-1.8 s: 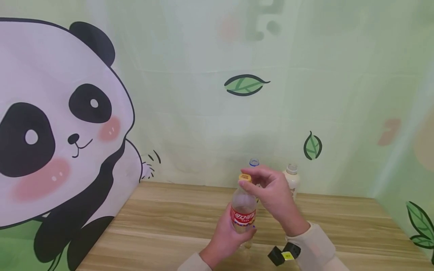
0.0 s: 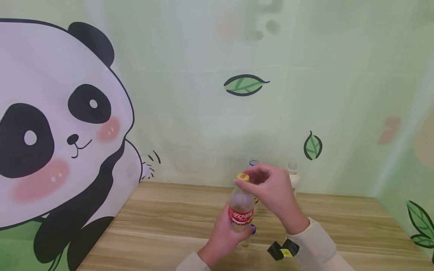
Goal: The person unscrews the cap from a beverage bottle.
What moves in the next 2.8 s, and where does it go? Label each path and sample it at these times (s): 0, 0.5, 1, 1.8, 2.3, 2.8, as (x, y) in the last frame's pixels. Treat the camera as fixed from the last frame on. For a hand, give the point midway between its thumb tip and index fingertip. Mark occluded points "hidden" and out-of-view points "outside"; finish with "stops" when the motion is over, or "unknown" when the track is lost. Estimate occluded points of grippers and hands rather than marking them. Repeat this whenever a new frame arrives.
clear Coca-Cola bottle with red label: (241, 211) (239, 210) (225, 197) (216, 181) stops
yellow bottle cap: (243, 178) (243, 176) (238, 189) (218, 223) (214, 229) (215, 229)
left hand: (245, 207) (243, 206) (229, 194) (219, 183) stops
right hand: (235, 176) (236, 173) (231, 186) (214, 217) (211, 224) (212, 225)

